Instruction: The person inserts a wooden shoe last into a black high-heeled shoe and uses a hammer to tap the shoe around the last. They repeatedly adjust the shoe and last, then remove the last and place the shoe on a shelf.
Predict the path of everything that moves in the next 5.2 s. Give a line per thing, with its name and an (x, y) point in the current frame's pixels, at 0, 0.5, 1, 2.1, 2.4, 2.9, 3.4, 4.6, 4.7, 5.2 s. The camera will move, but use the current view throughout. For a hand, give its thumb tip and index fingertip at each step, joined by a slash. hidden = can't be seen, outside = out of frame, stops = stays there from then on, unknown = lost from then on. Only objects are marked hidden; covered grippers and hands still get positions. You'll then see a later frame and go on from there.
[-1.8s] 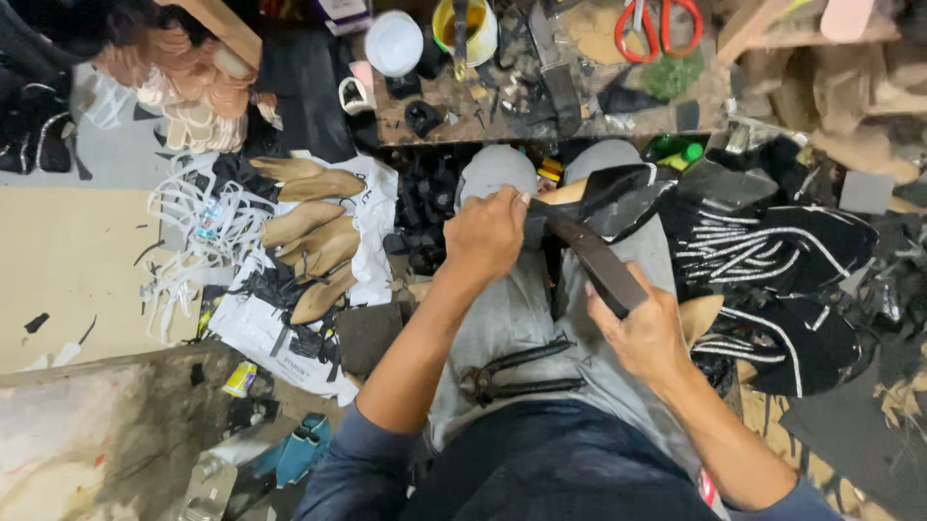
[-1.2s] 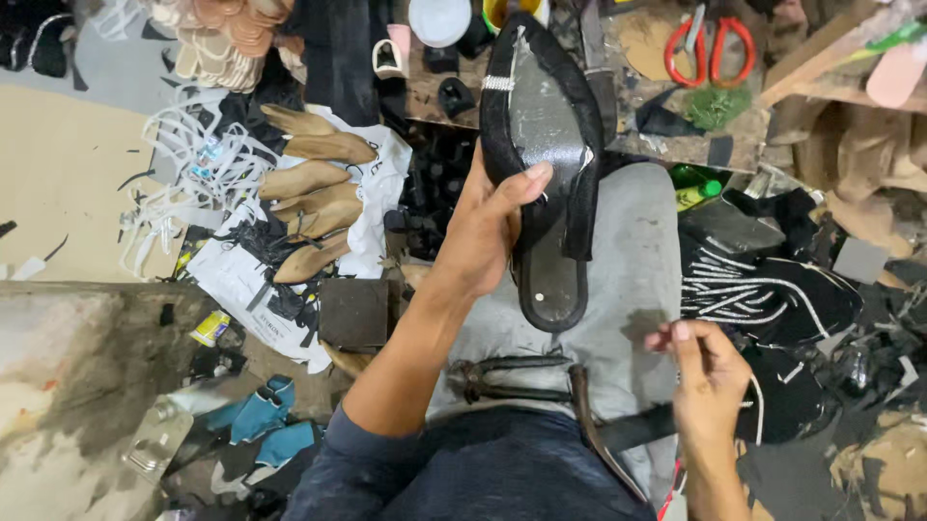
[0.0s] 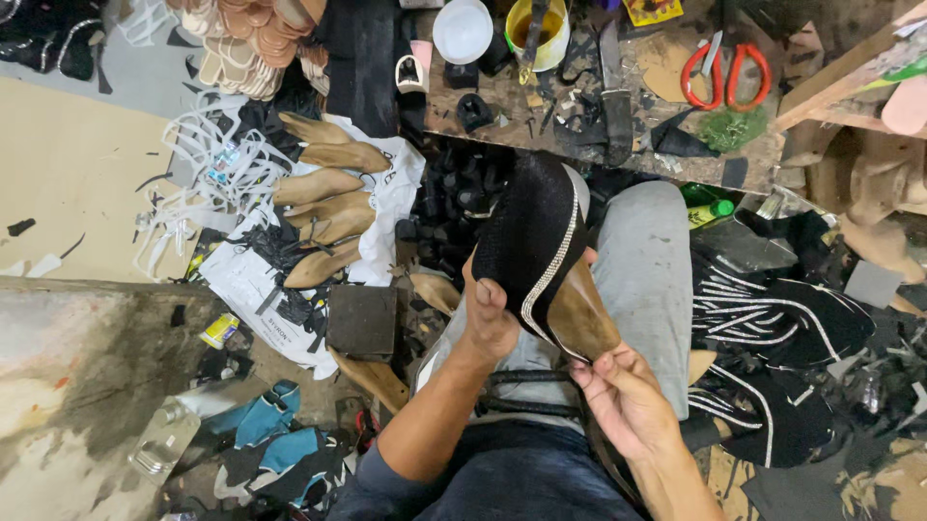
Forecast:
black pointed shoe with rhinestone strap: (533, 246) (528, 208) (500, 208) (518, 170) (513, 179) (535, 200) (469, 177) (394, 118) (412, 129) (570, 177)
wooden shoe last: (582, 311) (575, 272) (559, 265) hidden hidden hidden hidden (542, 326) (542, 362) (538, 366)
black metal pincers: (521, 392) (521, 392) (521, 392) (499, 391) (520, 383) (567, 351) (604, 301) (665, 118) stops
left hand: (494, 302)/(532, 216) (453, 223)/(560, 193) (434, 230)/(525, 188) (491, 143)/(498, 130) (534, 179)/(496, 142) (571, 212)/(510, 159) (455, 139)/(421, 126) (313, 111)/(409, 40) (313, 109)/(423, 41) (514, 232)/(584, 222)
right hand: (600, 355)/(593, 341) (598, 353)/(629, 319) (574, 332)/(621, 281) (513, 414)/(518, 382) (515, 414)/(518, 384) (559, 325)/(543, 327) (596, 327)/(601, 326) (591, 387)/(602, 308) (579, 380)/(585, 309) (580, 305)/(580, 268)

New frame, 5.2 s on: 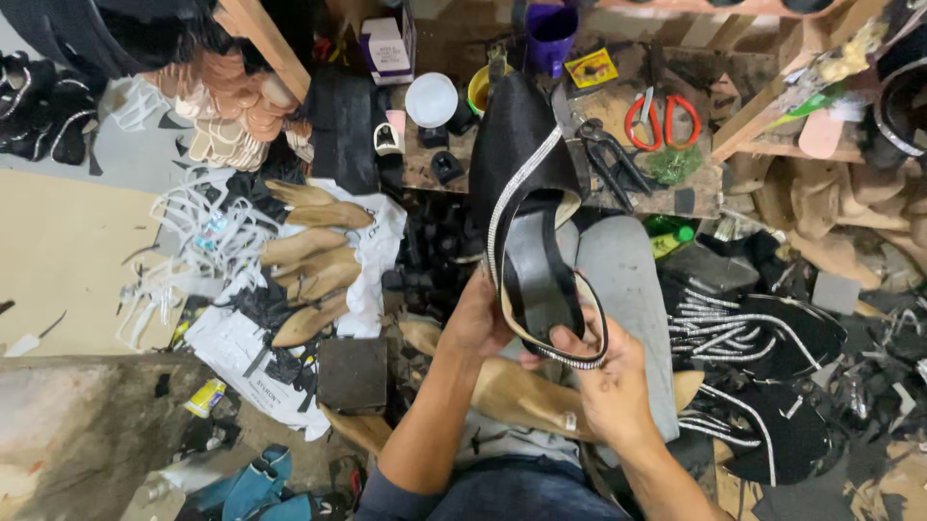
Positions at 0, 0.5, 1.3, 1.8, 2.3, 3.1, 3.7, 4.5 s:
black pointed shoe with rhinestone strap: (533, 217) (527, 215) (536, 201) (501, 201) (544, 212) (903, 255) outside outside
left hand: (488, 270)/(552, 257) (491, 284)/(555, 237) (472, 239)/(533, 227) (447, 213)/(531, 233) (475, 223)/(571, 238) (537, 243)/(548, 233) (498, 268)/(505, 255) (524, 252)/(533, 244)
right hand: (555, 331)/(552, 298) (547, 333)/(536, 326) (540, 344)/(549, 327) (527, 366)/(524, 329) (558, 334)/(554, 322) (805, 361)/(830, 354) outside (628, 373)/(625, 343)

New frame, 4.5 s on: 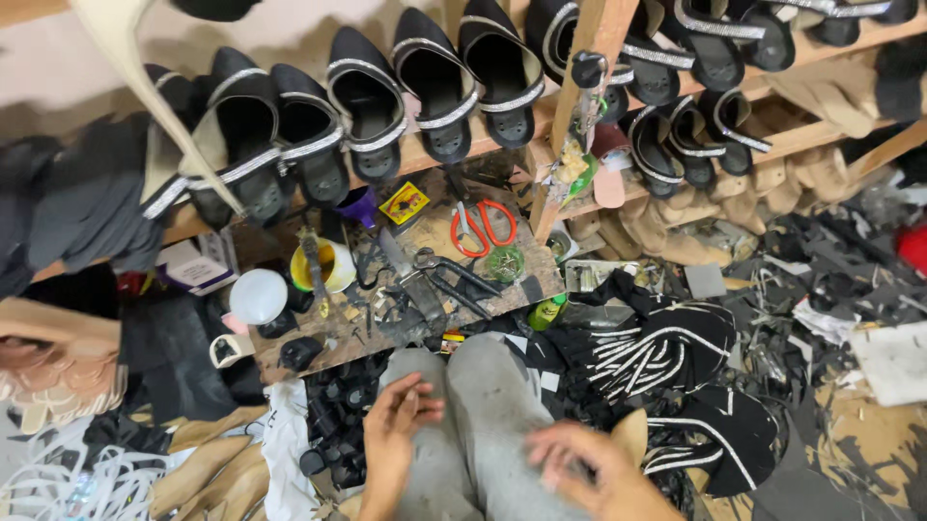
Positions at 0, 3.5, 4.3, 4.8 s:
wooden shoe last: hidden (470, 471) (469, 476) (454, 487)
left hand: (409, 393)/(417, 376) (434, 433)/(440, 421) (430, 432)/(436, 426) (350, 408)/(390, 343)

